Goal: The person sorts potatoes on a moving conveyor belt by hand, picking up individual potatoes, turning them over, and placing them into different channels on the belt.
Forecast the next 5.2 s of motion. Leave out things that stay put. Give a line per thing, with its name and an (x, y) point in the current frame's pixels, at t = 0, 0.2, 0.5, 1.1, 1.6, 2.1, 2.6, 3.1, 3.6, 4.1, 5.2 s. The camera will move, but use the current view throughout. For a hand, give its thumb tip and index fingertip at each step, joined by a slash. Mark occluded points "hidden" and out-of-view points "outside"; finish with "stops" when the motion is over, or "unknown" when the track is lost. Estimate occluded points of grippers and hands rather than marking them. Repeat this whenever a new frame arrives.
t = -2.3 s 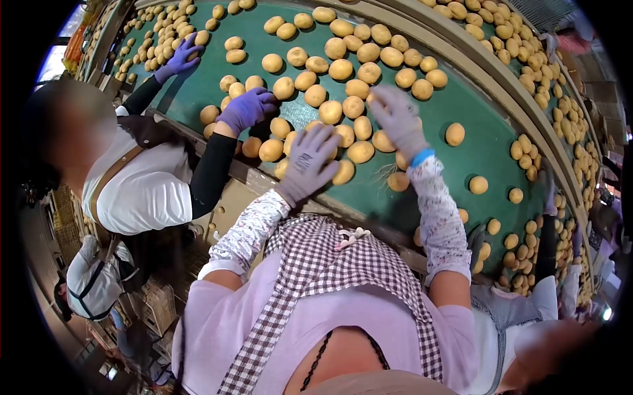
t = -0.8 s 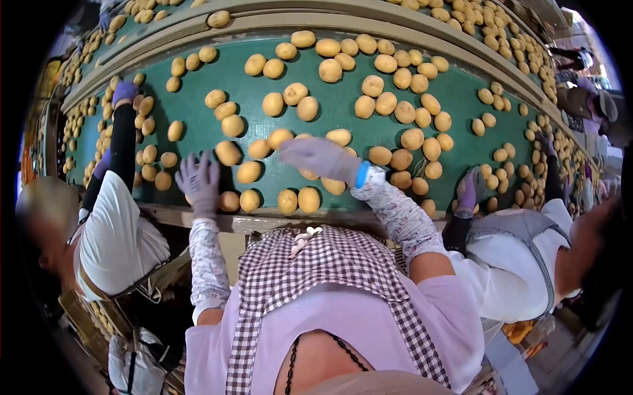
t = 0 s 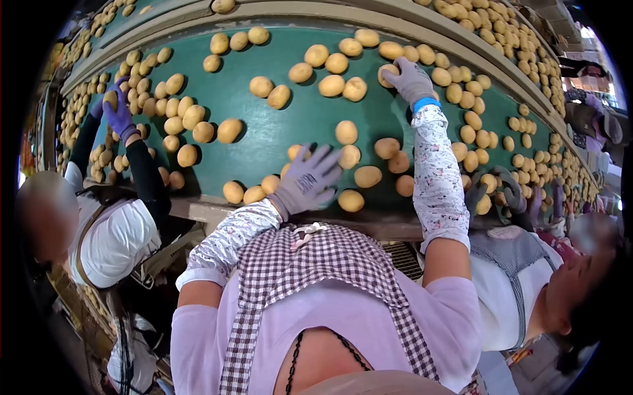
yellow potato: (388, 75) (376, 77) (351, 99) hidden hidden hidden hidden hidden hidden hidden hidden
yellow potato: hidden hidden hidden (261, 85) (193, 120) hidden hidden hidden hidden hidden hidden
left hand: (329, 191)/(341, 168) (238, 150)/(230, 128) (245, 172)/(244, 150) (173, 162)/(172, 152) (191, 178)/(192, 165) (137, 163)/(130, 146) (161, 174)/(163, 158) (117, 165)/(112, 151) (116, 167)/(114, 153) (107, 165)/(104, 149) (82, 151)/(78, 144)
right hand: (383, 73)/(394, 70) (370, 70)/(381, 65) (347, 90)/(362, 82) (259, 93)/(265, 72) (182, 122)/(194, 108) (213, 22)/(224, 19) (142, 94)/(151, 91) (133, 62)/(137, 56) (132, 72)/(135, 55) (115, 126)/(124, 118) (99, 156)/(101, 146)

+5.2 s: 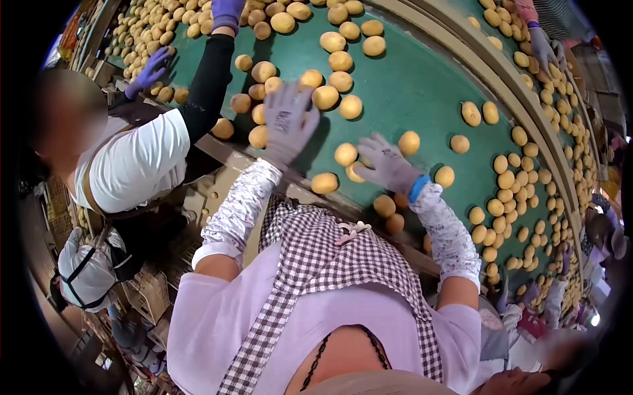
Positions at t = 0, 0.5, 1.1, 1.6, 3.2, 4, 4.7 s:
left hand: (319, 118)/(312, 95) (305, 153)/(311, 139) (293, 153)/(305, 126) (251, 89)/(253, 66) (187, 81)/(194, 64) (154, 67)/(159, 52) (138, 78)/(143, 62)
right hand: (365, 162)/(365, 142) (325, 127)/(323, 110) (285, 36)/(287, 29) (297, 23)/(298, 5) outside (254, 11)/(255, 3) outside

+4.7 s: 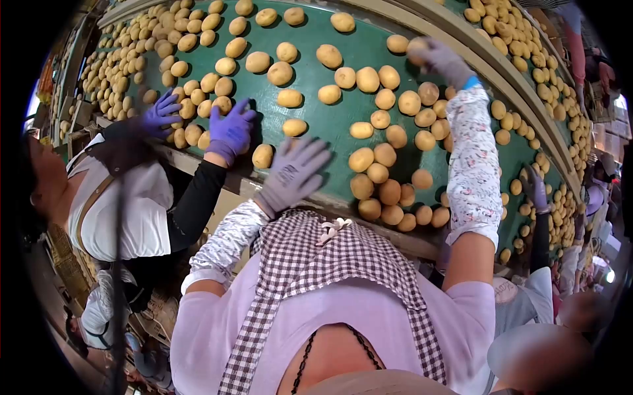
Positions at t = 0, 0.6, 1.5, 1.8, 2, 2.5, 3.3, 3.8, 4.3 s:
yellow potato: hidden hidden hidden hidden hidden (177, 59) outside hidden hidden
left hand: (322, 183)/(329, 154) (284, 152)/(288, 124) (220, 151)/(221, 125) (171, 105)/(162, 87) (182, 108)/(176, 87) (166, 117)/(166, 105) (150, 117)/(151, 96) (132, 107)/(133, 98) (141, 65)/(139, 48)
right hand: (411, 49)/(415, 45) (313, 61)/(327, 46) (244, 51)/(251, 44) (216, 58)/(215, 46) (188, 90)/(186, 84) (170, 66)/(182, 56) (160, 15)/(164, 21) (142, 37)/(150, 34) (154, 52)/(166, 38)

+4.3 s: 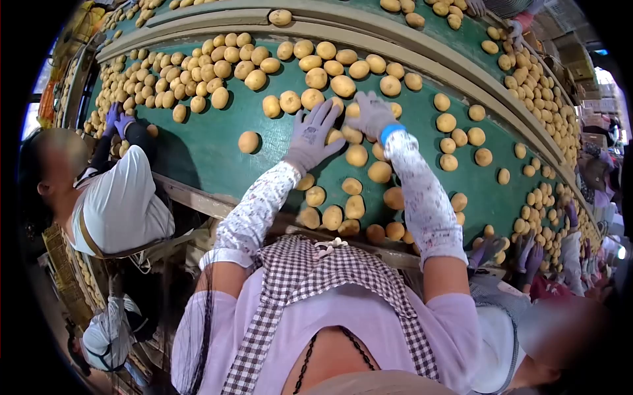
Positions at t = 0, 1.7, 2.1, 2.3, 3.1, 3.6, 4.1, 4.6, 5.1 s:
small yellow potato: hidden hidden hidden hidden hidden hidden hidden (152, 75) (122, 186)
left hand: (340, 138)/(335, 107) (193, 128)/(193, 116) (202, 103)/(201, 83) (180, 110)/(176, 94) (161, 150)/(162, 133) (129, 129)/(125, 116) (126, 132)/(126, 119) (115, 124)/(114, 116) (126, 157)/(130, 146)
right hand: (348, 119)/(358, 101) (289, 71)/(301, 58) (188, 77)/(192, 69) (195, 78)/(208, 66) (195, 84)/(197, 70) (185, 59)/(190, 50) (182, 76)/(184, 72) (152, 76)/(151, 67) (122, 180)/(124, 183)

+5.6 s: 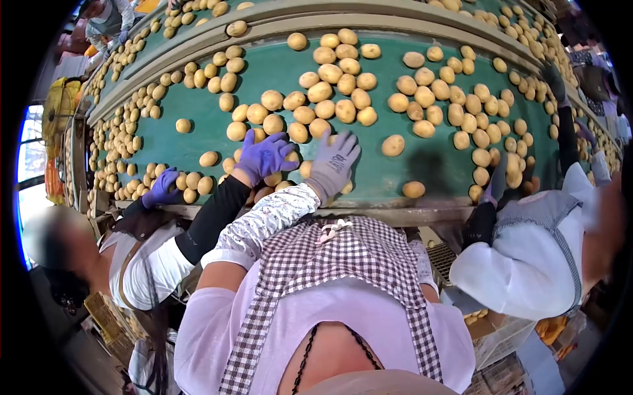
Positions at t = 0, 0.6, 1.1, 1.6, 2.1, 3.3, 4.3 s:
left hand: (345, 167)/(356, 144) (274, 146)/(269, 127) (302, 203)/(311, 187) (210, 156)/(203, 149) (227, 189)/(230, 173) (169, 171)/(167, 156) (140, 162)/(133, 147)
right hand: (412, 231)/(414, 236) (337, 119)/(344, 118) (299, 86)/(316, 77) (245, 104)/(254, 95) (202, 118)/(207, 106) (159, 137)/(163, 134) (144, 174)/(142, 163)

